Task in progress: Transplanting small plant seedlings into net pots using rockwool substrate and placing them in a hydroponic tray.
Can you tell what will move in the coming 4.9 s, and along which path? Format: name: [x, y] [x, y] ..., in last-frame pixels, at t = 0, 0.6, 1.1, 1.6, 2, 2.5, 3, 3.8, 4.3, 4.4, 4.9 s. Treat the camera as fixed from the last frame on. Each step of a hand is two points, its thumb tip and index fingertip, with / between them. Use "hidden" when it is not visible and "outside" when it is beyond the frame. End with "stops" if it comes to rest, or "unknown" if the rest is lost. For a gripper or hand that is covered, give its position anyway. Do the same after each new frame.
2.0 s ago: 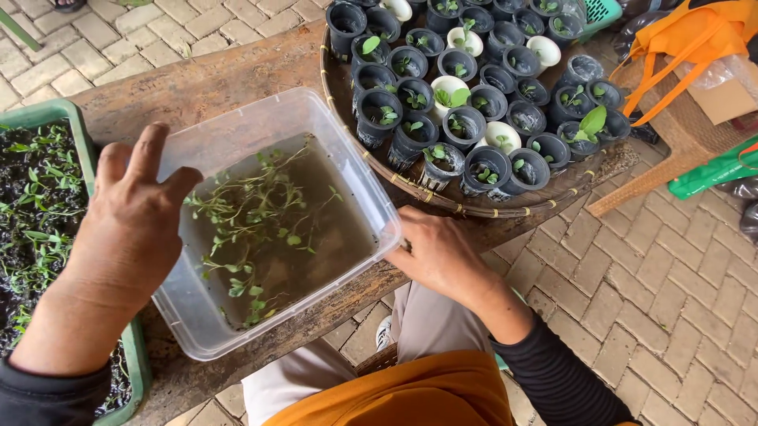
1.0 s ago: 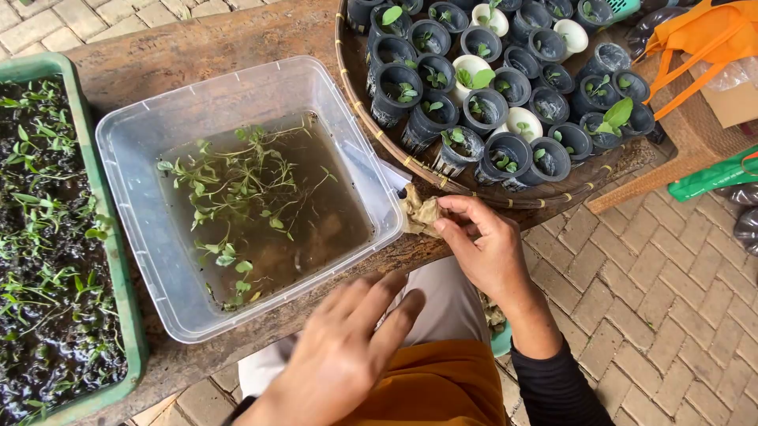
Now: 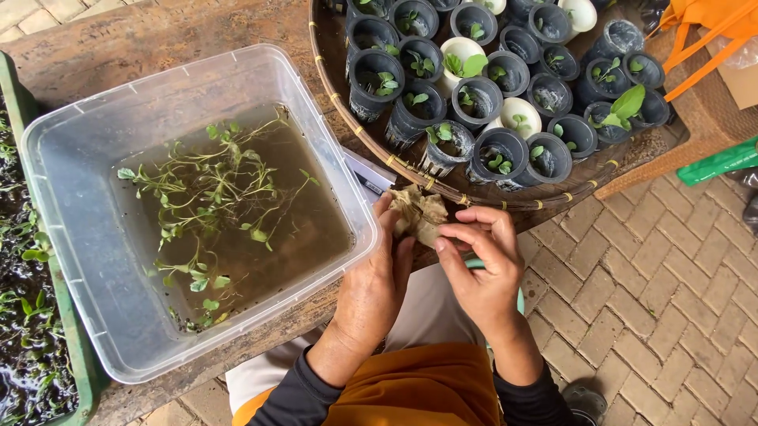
large beige rockwool clump: [417, 214] [420, 225] [419, 234] [419, 238] [415, 226] hidden hidden [401, 203] stops
small beige rockwool piece: hidden hidden hidden hidden [469, 228] [455, 249] [257, 172] [183, 48] [150, 27] [156, 29] [159, 45]
left hand: [402, 240]/[392, 205] [404, 250]/[401, 219] [397, 253]/[396, 219] [397, 267]/[403, 229] [399, 271]/[419, 233] [444, 262]/[437, 213] [242, 194]/[220, 162] [179, 66]/[146, 47] [164, 59]/[166, 60] [172, 63]/[172, 62] [182, 71]/[173, 81]
right hand: [440, 239]/[446, 223] [434, 256]/[447, 221] [437, 256]/[435, 230] [434, 268]/[439, 231] [464, 246]/[477, 216] [457, 254]/[467, 235] [295, 178]/[258, 108] [197, 68]/[174, 5] [175, 29]/outside [182, 35]/outside [186, 51]/[197, 9]

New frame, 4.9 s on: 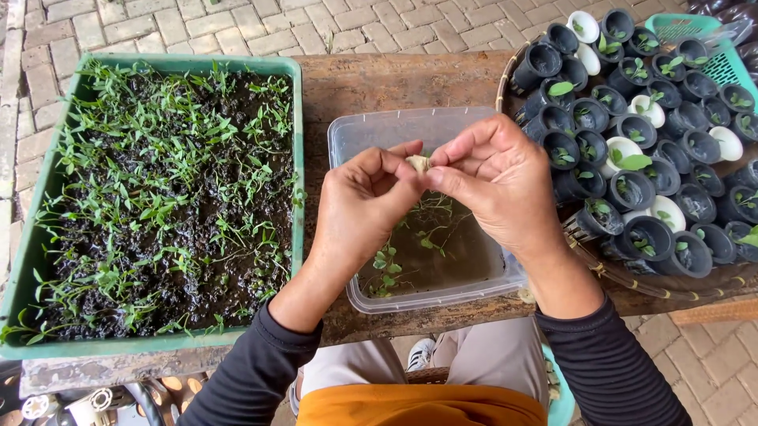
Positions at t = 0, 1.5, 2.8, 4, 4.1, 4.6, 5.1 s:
small beige rockwool piece: [418, 164] [398, 155] [382, 159] stops
left hand: [422, 180]/[414, 184] [393, 161]/[393, 165] [377, 168]/[379, 173] [380, 169]/[380, 175] stops
right hand: [435, 172]/[454, 153] [408, 239]/[407, 234] [410, 233]/[415, 229] [398, 249]/[391, 229] [398, 244]/[392, 230] [398, 239]/[396, 231] [405, 242]/[399, 228]

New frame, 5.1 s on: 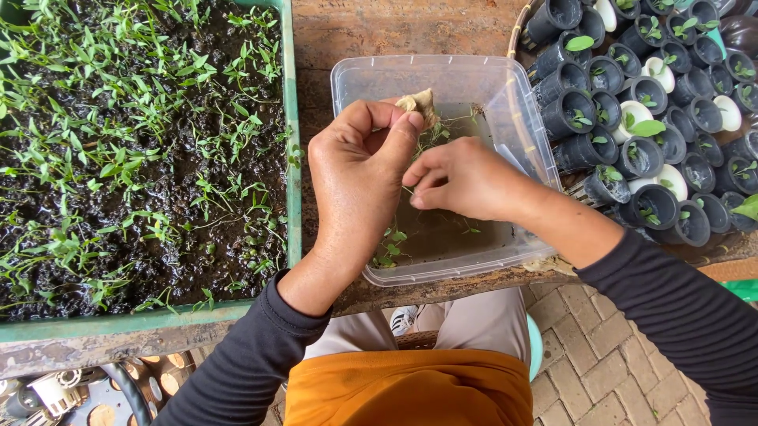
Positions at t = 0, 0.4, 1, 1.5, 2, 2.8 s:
small beige rockwool piece: [417, 105] [417, 109] [423, 111] [424, 109] [433, 100] [457, 111]
small green seedling: hidden [430, 207] [466, 81] [461, 97] [458, 110] [483, 99]
left hand: [413, 117]/[410, 124] [413, 119]/[411, 129] [426, 123]/[423, 134] [428, 124]/[427, 129] [430, 116]/[437, 112] [448, 121]/[446, 114]
right hand: [420, 200]/[414, 186] [457, 198]/[449, 192] [459, 114]/[454, 97] [457, 117]/[447, 98] [461, 129]/[448, 104] [470, 131]/[465, 84]

